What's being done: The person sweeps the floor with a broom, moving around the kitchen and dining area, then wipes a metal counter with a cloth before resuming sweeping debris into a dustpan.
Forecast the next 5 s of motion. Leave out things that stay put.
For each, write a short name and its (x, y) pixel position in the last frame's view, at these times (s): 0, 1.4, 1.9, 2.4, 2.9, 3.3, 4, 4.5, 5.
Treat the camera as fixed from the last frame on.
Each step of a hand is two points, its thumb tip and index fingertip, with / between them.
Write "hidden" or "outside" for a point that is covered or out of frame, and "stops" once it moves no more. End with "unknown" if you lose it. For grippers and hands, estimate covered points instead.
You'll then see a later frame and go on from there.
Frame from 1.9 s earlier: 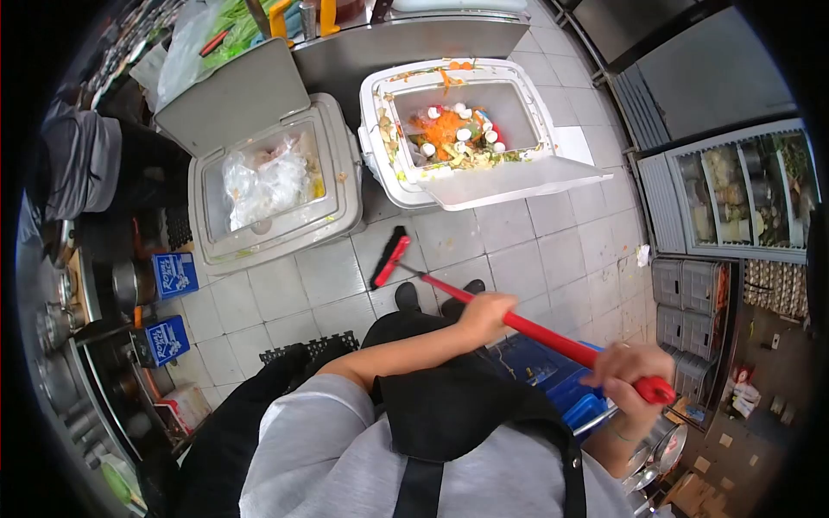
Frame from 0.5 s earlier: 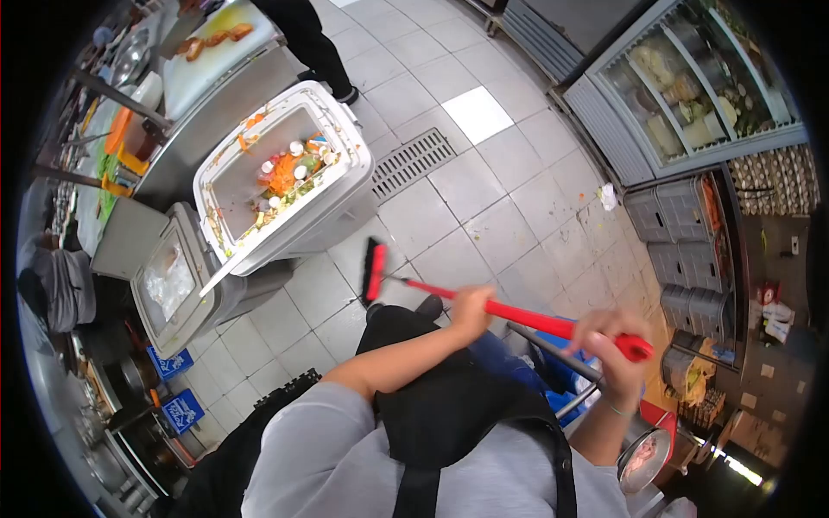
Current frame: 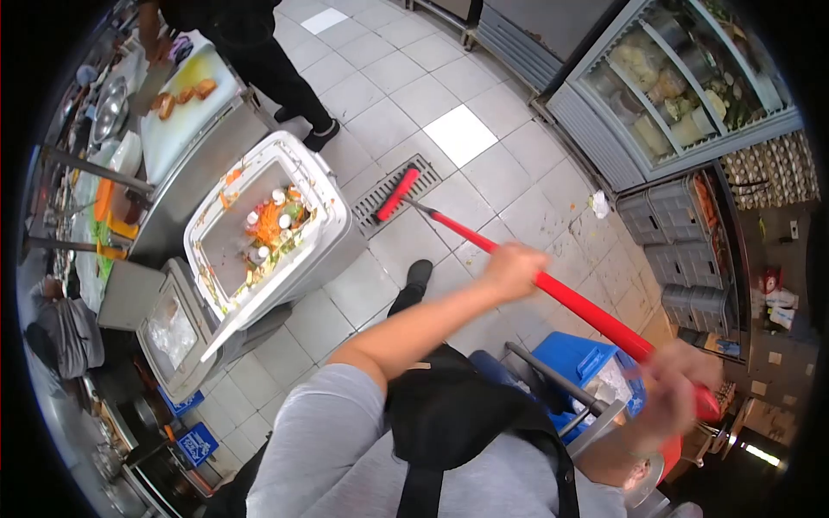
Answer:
red broom with black bristles: (544, 281) (681, 290) (695, 323) (642, 207) (725, 239) (695, 245) (728, 263) (738, 256) (705, 208)
left hand: (533, 276)/(529, 274) (666, 316)/(655, 306) (667, 334)/(664, 329) (616, 222)/(613, 219) (703, 267)/(701, 263) (668, 260)/(666, 256) (699, 268)/(699, 263) (717, 276)/(717, 273) (682, 219)/(681, 216)
right hand: (665, 385)/(669, 380) (763, 326)/(748, 335) (755, 348)/(745, 354) (714, 239)/(711, 243) (796, 259)/(782, 258) (754, 276)/(747, 280) (771, 300)/(765, 302) (788, 278)/(780, 280) (744, 235)/(743, 237)

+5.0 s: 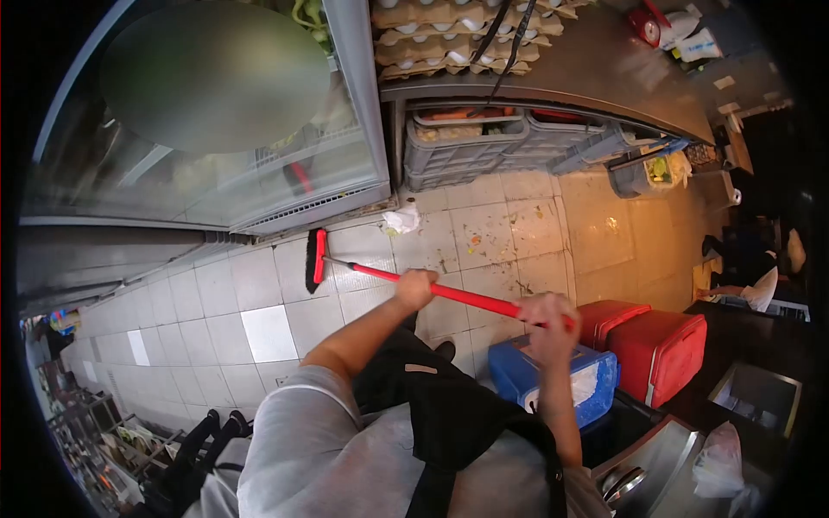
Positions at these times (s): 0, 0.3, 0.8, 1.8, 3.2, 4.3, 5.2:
red broom with black bristles: (440, 290) (536, 312) (511, 309) (531, 326) (634, 366) (652, 383) (643, 251)
crumpled white paper napkin: (402, 219) (433, 221) (460, 232) (460, 232) (587, 283) (537, 234) (537, 234)
left hand: (441, 290)/(436, 288) (541, 321)/(542, 316) (507, 312)/(500, 305) (526, 322)/(518, 317) (622, 362)/(620, 355) (632, 376)/(630, 375) (613, 264)/(610, 259)
right hand: (552, 301)/(546, 318) (691, 371)/(674, 388) (642, 350)/(629, 366) (692, 386)/(679, 391) (713, 469)/(693, 455) (734, 431)/(712, 429) (745, 280)/(724, 281)

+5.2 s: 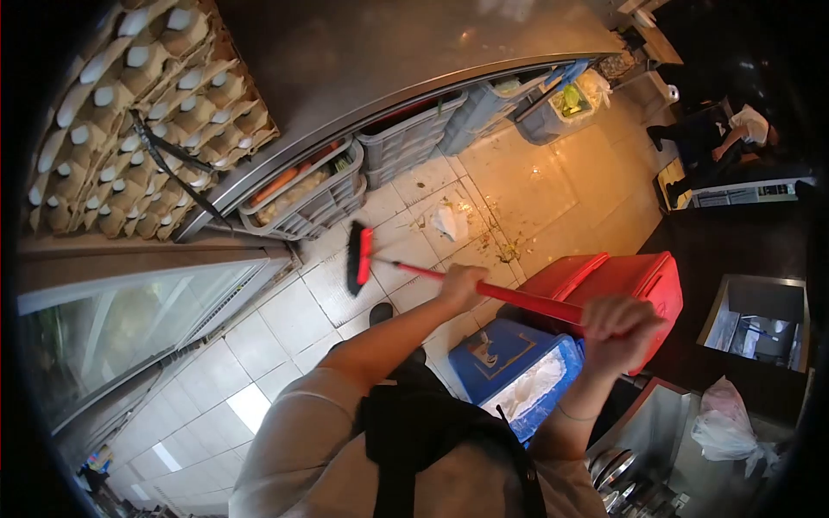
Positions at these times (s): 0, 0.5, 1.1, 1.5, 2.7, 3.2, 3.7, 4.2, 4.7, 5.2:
red broom with black bristles: (492, 291) (550, 233) (598, 186) (631, 194) (636, 142) (628, 129) (656, 134) (617, 137) (629, 162) (656, 176)
left hand: (486, 290)/(478, 287) (537, 244)/(532, 241) (572, 202)/(570, 197) (599, 210)/(600, 204) (611, 173)/(609, 169) (608, 153)/(607, 150) (638, 160)/(637, 155) (594, 135)/(594, 133) (603, 172)/(601, 167) (633, 191)/(632, 187)
right hand: (670, 325)/(623, 333) (717, 289)/(686, 281) (720, 212)/(699, 208) (748, 242)/(727, 230) (735, 155)/(712, 148) (707, 148)/(688, 144) (749, 177)/(729, 166) (673, 175)/(661, 171) (689, 211)/(677, 204) (718, 210)/(705, 213)

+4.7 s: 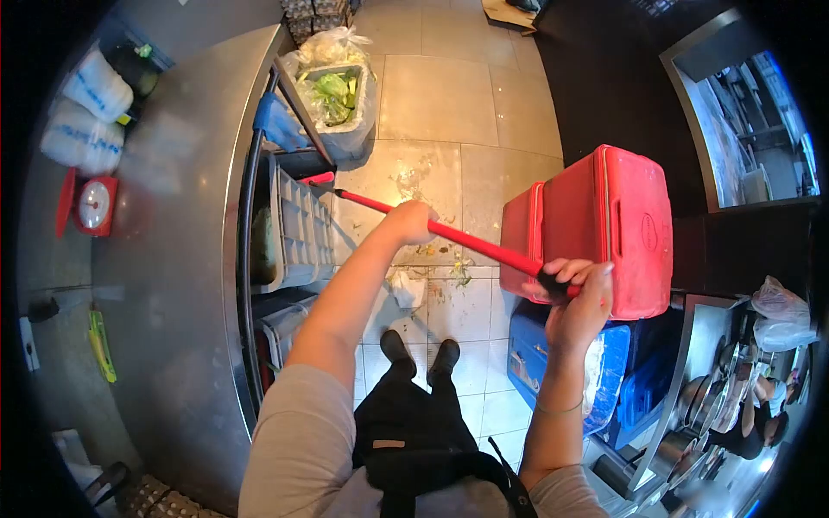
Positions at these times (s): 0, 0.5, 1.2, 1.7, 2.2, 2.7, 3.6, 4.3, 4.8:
red broom with black bristles: (443, 232) (500, 256) (494, 339) (575, 411) (560, 398) (559, 431) (504, 348) (614, 419) (541, 485)
crumpled white paper napkin: (407, 289) (407, 289) (407, 289) (407, 289) (439, 377) (464, 329) (431, 229) (457, 179) (457, 179)
left hand: (435, 235)/(428, 233) (494, 243)/(486, 244) (493, 297)/(484, 308) (574, 357)/(558, 368) (557, 337)/(542, 351) (556, 366)/(548, 379) (517, 271)/(501, 287) (682, 448)/(669, 448) (589, 490)/(586, 491)
right hand: (610, 268)/(578, 283) (671, 373)/(637, 384) (683, 413)/(660, 403) (750, 468)/(724, 470) (723, 457)/(697, 459) (729, 468)/(701, 474) outside (550, 408)/(586, 385) (514, 469)/(517, 471)

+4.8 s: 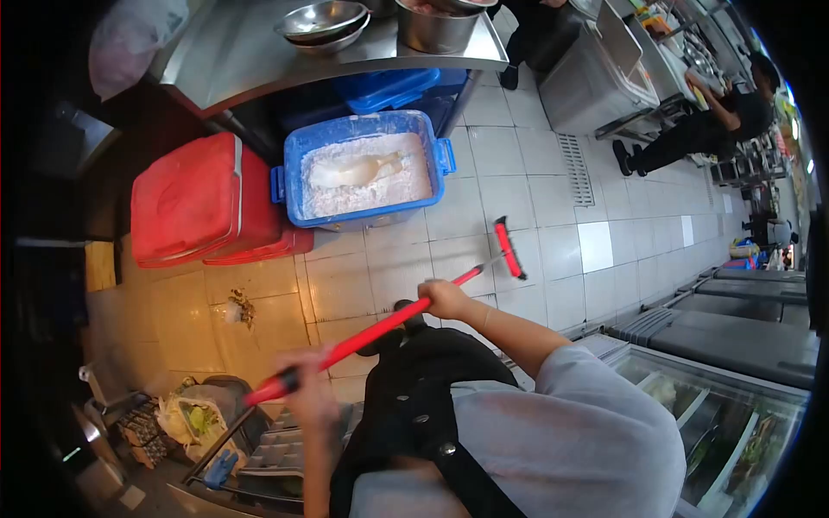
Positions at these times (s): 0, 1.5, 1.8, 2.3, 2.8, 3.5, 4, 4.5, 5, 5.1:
red broom with black bristles: (389, 324) (160, 419) (147, 413) (133, 401) (97, 421) (131, 472) (141, 471) (123, 468) stops
crumpled white paper napkin: (231, 311) (231, 311) (231, 311) (231, 311) (81, 372) (198, 302) stops
left hand: (295, 360)/(296, 364) (105, 464)/(114, 467) (109, 464)/(121, 470) (91, 431)/(100, 449) unknown
right hand: (417, 307)/(425, 297) (209, 391)/(210, 387) (179, 384)/(179, 380) (169, 375)/(170, 372) (136, 413)/(135, 413) (158, 448)/(158, 447) (155, 443)/(155, 438) (147, 449)/(147, 447) stops

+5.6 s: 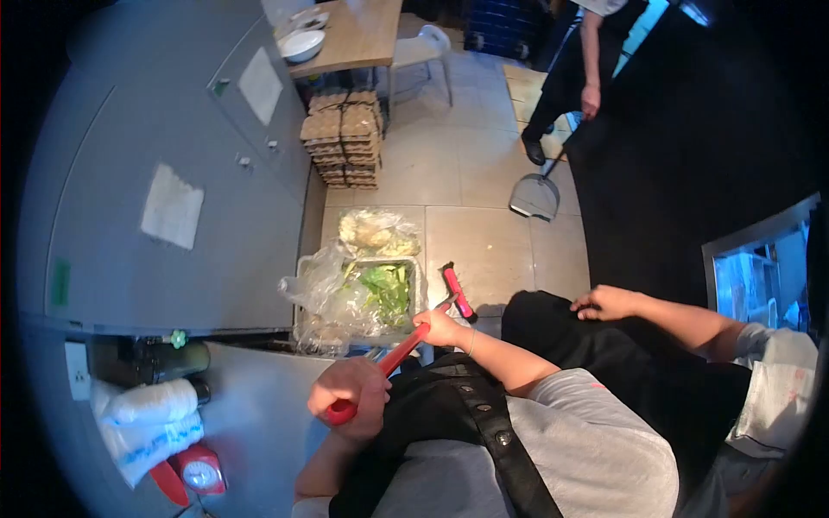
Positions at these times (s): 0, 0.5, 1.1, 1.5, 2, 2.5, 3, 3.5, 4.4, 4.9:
red broom with black bristles: (404, 350) (386, 366) (384, 362) (352, 371) (391, 345) (406, 335) (394, 327) (393, 365) (420, 413) (401, 407)
blue cleaning cloth: hidden hidden hidden hidden hidden hidden (397, 509) outside outside outside
left hand: (372, 377)/(362, 397) (347, 395)/(335, 417) (333, 417)/(318, 432) (307, 432)/(303, 448) (367, 473)/(339, 467) (369, 436)/(368, 426) outside outside outside outside
right hand: (415, 334)/(425, 333) (410, 341)/(415, 337) (406, 349)/(410, 345) (404, 358)/(408, 351) (402, 369)/(407, 359) (410, 372)/(420, 359) (409, 360)/(416, 350) (407, 387)/(412, 380) (414, 425)/(423, 419) (396, 423)/(395, 414)

